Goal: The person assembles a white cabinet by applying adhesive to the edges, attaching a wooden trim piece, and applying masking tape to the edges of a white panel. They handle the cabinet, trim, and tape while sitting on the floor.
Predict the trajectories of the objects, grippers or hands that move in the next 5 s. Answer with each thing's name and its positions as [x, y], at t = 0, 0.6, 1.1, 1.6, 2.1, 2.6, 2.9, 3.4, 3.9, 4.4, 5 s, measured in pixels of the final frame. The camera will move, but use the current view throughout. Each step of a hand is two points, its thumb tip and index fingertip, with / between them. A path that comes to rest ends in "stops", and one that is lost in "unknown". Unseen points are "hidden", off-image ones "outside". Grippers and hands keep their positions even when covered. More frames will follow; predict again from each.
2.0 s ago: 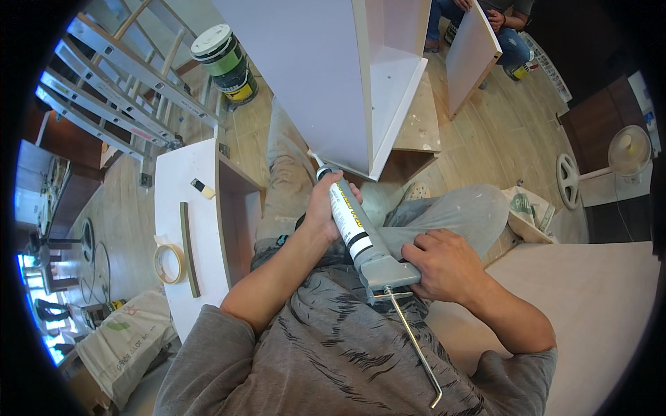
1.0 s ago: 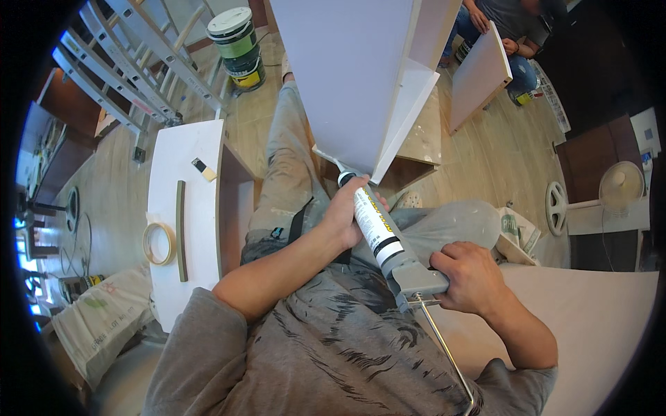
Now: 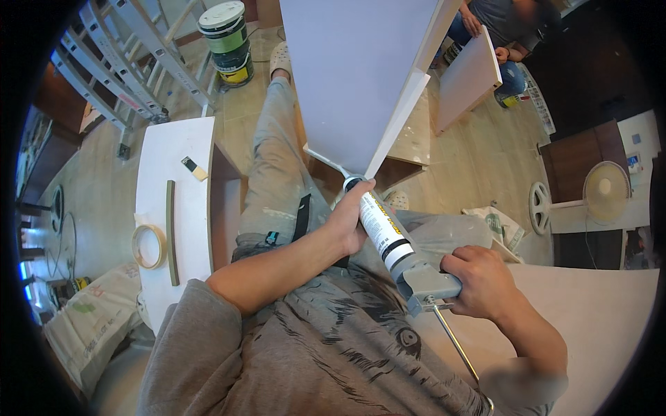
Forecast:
caulking gun with sealant tube: [393, 245] [381, 238] [398, 250] [400, 255] [421, 264] [326, 245] [322, 255] [356, 247] [559, 247] [430, 261] hidden
white cabinet drawer with metal brackets: [359, 73] [359, 73] [359, 73] [359, 73] [359, 73] [359, 73] [359, 73] [359, 73] [359, 73] [359, 73] [385, 30]
left hand: [369, 178]/[378, 195] [360, 174]/[371, 191] [377, 183]/[389, 205] [387, 189]/[399, 212] [398, 194]/[410, 218] [332, 173]/[337, 186] [325, 172]/[328, 185] [225, 52]/[307, 38] [623, 188]/[618, 154] unknown
right hand: [447, 295]/[447, 272] [438, 291]/[441, 268] [456, 304]/[459, 282] [462, 315]/[468, 292] [495, 316]/[497, 292] [405, 292]/[399, 267] [394, 291]/[391, 268] [444, 277]/[444, 235] [556, 220]/[562, 213] [401, 258]/[412, 264] [515, 189]/[517, 175]

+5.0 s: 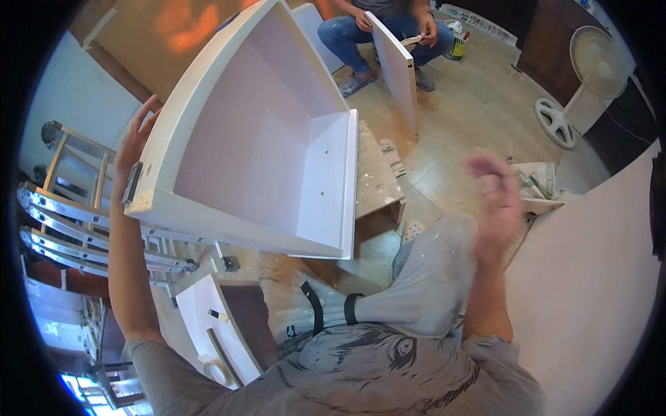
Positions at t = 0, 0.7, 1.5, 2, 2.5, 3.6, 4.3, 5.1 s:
white cabinet drawer with metal brackets: [255, 146] [274, 148] [300, 93] [308, 99] [313, 95] [321, 106] [314, 111] [314, 109]
crumpled white rag: hidden hidden hidden hidden hidden [440, 243] [425, 244] hidden
left hand: [128, 121]/[157, 99] [232, 20]/[254, 24] [134, 82]/[139, 76] [135, 129]/[136, 126] [132, 146]/[132, 143] [196, 48]/[198, 46] [176, 55]/[178, 53] [182, 50]/[176, 50]
right hand: [475, 186]/[475, 163] [247, 254]/[260, 232] [419, 27]/[406, 30] [419, 36]/[394, 49] [399, 39]/[381, 49] [442, 260]/[443, 255] [423, 259]/[428, 251] [419, 134]/[410, 127]

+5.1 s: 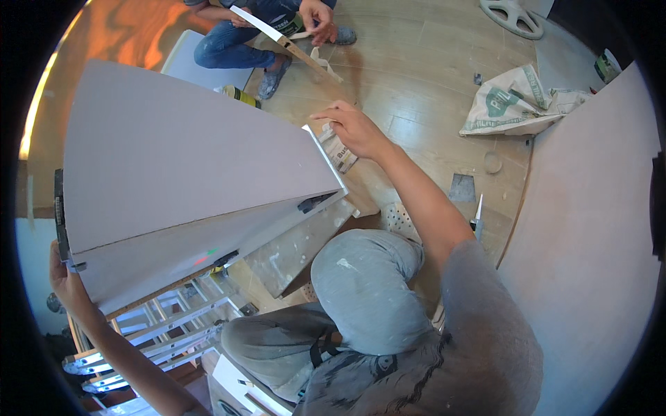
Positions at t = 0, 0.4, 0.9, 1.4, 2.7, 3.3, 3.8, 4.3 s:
white cabinet drawer with metal brackets: [193, 198] [183, 199] [187, 190] [191, 179] [192, 188] [192, 221] [166, 276] [164, 270]
left hand: [71, 247]/[70, 240] [70, 265]/[66, 256] [72, 239]/[68, 230] [75, 229]/[76, 217] [78, 216]/[79, 208] [85, 216]/[76, 189] [73, 237]/[80, 248] [70, 226]/[77, 233]
right hand: [333, 126]/[319, 123] [338, 139]/[307, 130] [340, 149]/[309, 130] [344, 162]/[322, 144] [389, 214]/[363, 185] [365, 218]/[355, 178] [362, 216]/[362, 177] [389, 199]/[389, 163]

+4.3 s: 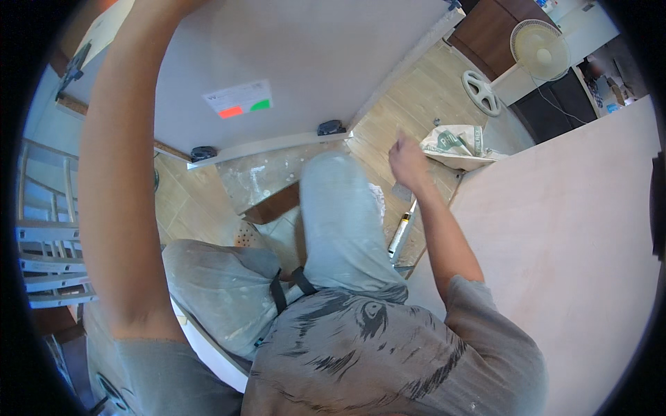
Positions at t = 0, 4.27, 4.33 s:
right hand: [395, 148]/[400, 129] [352, 163]/[361, 136] [351, 165]/[359, 137]

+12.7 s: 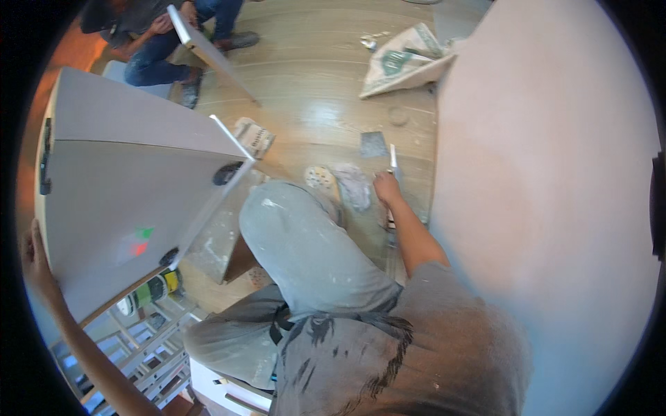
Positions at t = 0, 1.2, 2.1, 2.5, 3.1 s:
white cabinet drawer with metal brackets: [130, 182] [110, 186] stops
crumpled white rag: [353, 186] [371, 176] [211, 291] [201, 304] [179, 297]
left hand: [37, 211]/[42, 232] [32, 253]/[39, 256] [197, 315]/[192, 291] [191, 304]/[192, 279] [173, 292]/[173, 277]
right hand: [376, 182]/[377, 174] [365, 178]/[374, 177] [203, 262]/[185, 255] [203, 291]/[189, 285] [209, 320]/[204, 311]

